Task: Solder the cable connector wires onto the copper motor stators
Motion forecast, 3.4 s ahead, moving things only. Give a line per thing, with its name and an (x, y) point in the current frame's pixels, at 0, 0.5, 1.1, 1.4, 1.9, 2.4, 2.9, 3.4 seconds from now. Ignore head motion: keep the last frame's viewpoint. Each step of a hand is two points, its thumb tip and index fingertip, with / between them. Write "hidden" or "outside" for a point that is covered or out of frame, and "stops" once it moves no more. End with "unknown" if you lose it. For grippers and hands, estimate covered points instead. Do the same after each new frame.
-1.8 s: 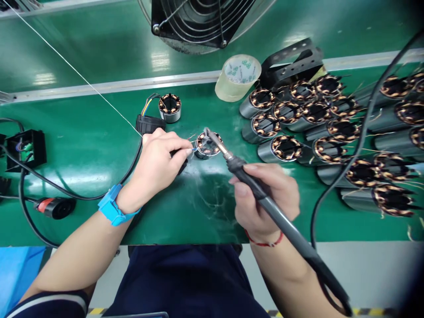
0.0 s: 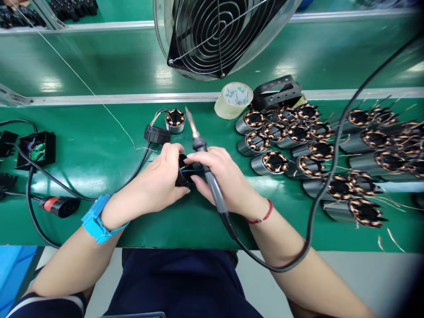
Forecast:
soldering iron: (207, 170) (224, 166) (231, 160) (228, 162) (233, 165) (236, 165) (231, 163) (226, 164)
copper-wound motor stator: (199, 168) (211, 166) (213, 167) (211, 171) (212, 171) (212, 170) (211, 167) (209, 167)
black cable with cup housing: (184, 172) (183, 176) (190, 184) (186, 179) (188, 177) (193, 183) (192, 181) (196, 186)
left hand: (185, 188)/(187, 155) (179, 189)/(183, 162) (204, 164)/(201, 175) (200, 159)/(196, 167) (198, 167)/(196, 169) (208, 171)/(198, 178) (204, 163)/(197, 171) (209, 171)/(203, 183)
right hand: (195, 177)/(187, 160) (209, 164)/(202, 151) (209, 159)/(210, 142) (209, 161)/(208, 141) (220, 171)/(213, 150) (220, 168)/(214, 150) (215, 175)/(214, 146) (213, 161)/(207, 148)

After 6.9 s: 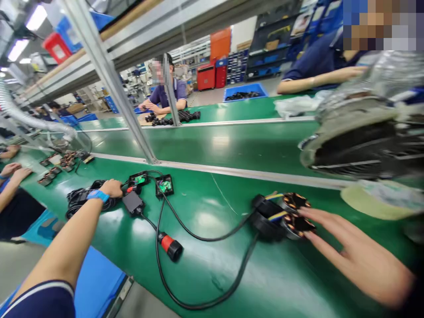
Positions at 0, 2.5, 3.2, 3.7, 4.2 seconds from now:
black cable with cup housing: (266, 224) hidden (263, 141) stops
black cable with ribbed round cap: (264, 206) hidden (278, 133) stops
thin solder wire: (222, 193) hidden (193, 141) (216, 162) (187, 114)

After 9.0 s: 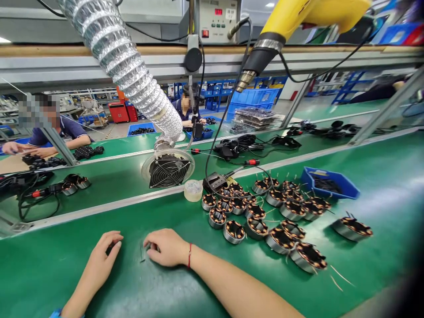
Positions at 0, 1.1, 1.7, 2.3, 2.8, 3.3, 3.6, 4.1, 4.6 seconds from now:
right hand: (149, 252)/(145, 248) (154, 247)/(147, 250) stops

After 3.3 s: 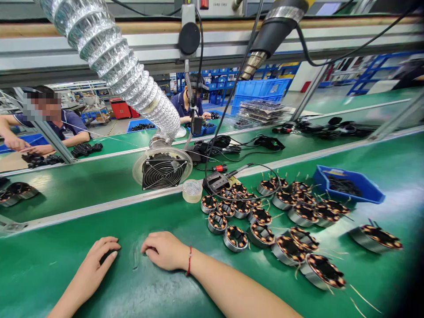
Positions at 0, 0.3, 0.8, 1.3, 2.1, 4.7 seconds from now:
black cable bundle with red connectors: (326, 128) (326, 128) (326, 128) (326, 128) (326, 128) (154, 166)
left hand: (116, 252)/(120, 250) (116, 252)/(120, 251) (117, 253)/(121, 251) (117, 253)/(120, 251) (117, 253)/(120, 251) (153, 164)/(150, 163)

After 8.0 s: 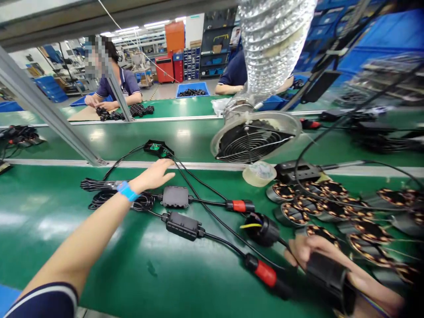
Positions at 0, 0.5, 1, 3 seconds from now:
black cable bundle with red connectors: (178, 212) (178, 216) (169, 235) hidden
left hand: (173, 176)/(175, 164) (179, 186)/(167, 190) (134, 233)/(151, 208) unknown
right hand: (352, 270)/(306, 241) (343, 268)/(300, 243) (345, 258)/(307, 239) outside

